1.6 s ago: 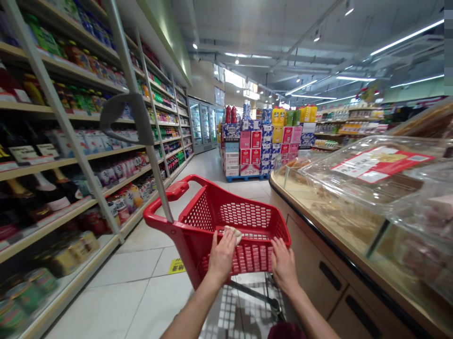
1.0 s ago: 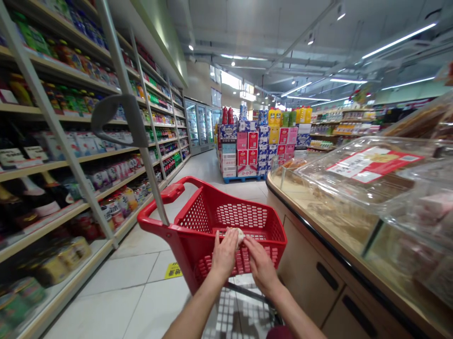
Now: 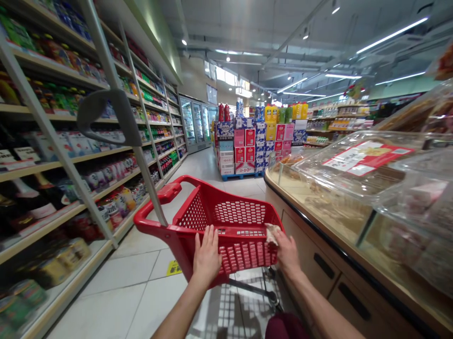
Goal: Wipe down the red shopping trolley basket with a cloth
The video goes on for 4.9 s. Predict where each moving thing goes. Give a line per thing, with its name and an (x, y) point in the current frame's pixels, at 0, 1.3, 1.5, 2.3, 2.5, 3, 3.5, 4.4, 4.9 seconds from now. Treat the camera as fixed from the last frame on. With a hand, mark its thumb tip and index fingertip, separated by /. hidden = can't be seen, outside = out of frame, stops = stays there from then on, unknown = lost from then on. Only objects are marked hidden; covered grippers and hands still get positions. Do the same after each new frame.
red shopping trolley: (216, 228) (219, 228) (220, 229) (222, 230) (222, 228) (225, 228) (226, 230) (231, 228) (231, 229)
off-white cleaning cloth: (273, 235) (256, 237) (274, 236) (264, 237) (239, 240) (224, 231) (200, 270) (192, 238) (187, 217)
left hand: (221, 250)/(216, 230) (221, 257)/(220, 232) (219, 257)/(220, 233) (219, 260)/(218, 235) (221, 259)/(220, 236) (170, 233)/(169, 220) (173, 238)/(181, 224) (174, 244)/(187, 224) (176, 246)/(188, 223)
right hand: (276, 246)/(265, 233) (270, 249)/(257, 234) (281, 248)/(270, 234) (268, 248)/(258, 235) (252, 248)/(241, 238) (233, 241)/(221, 229) (208, 268)/(199, 267) unknown

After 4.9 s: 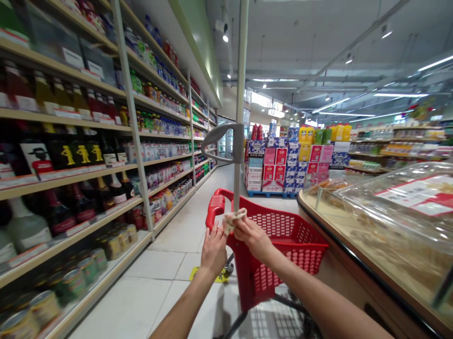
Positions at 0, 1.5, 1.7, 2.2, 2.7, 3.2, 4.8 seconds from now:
red shopping trolley: (269, 242) (269, 243) (270, 242) (269, 241) (267, 242) (267, 243) (256, 233)
off-white cleaning cloth: (233, 221) (233, 182) (235, 214) (234, 210) (231, 195) (231, 199) hidden
left hand: (220, 245)/(230, 228) (223, 252)/(228, 227) (222, 253)/(228, 227) (222, 252)/(227, 227) (222, 251)/(227, 226) (220, 247)/(227, 226) (259, 233)/(258, 233)
right hand: (239, 228)/(230, 222) (243, 206)/(232, 197) (242, 222)/(231, 213) (239, 224)/(231, 211) (233, 219)/(230, 205) (235, 221)/(230, 210) unknown

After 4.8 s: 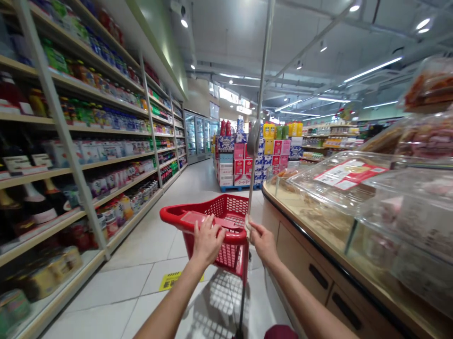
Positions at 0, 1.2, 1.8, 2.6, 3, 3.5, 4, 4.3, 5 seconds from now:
red shopping trolley: (219, 229) (222, 256) (230, 268) (230, 265) (231, 263) (232, 266) (233, 266) (235, 266) (230, 264)
off-white cleaning cloth: hidden (251, 237) (205, 240) (205, 236) (215, 237) (184, 237) (232, 234) (217, 229) (237, 236)
left hand: (222, 228)/(222, 229) (253, 243)/(253, 232) (219, 249)/(224, 235) (217, 243)/(219, 234) (225, 246)/(226, 234) (198, 242)/(199, 234) (241, 243)/(242, 232) (231, 237)/(231, 227) (245, 245)/(246, 233)

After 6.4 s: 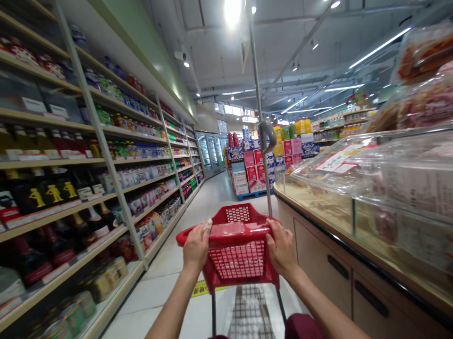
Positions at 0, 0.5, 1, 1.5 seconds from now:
off-white cleaning cloth: (207, 225) (208, 226) (210, 224) (246, 222)
left hand: (218, 229)/(219, 223) (213, 231)/(214, 223) (212, 230)/(214, 223) (249, 232)/(253, 223)

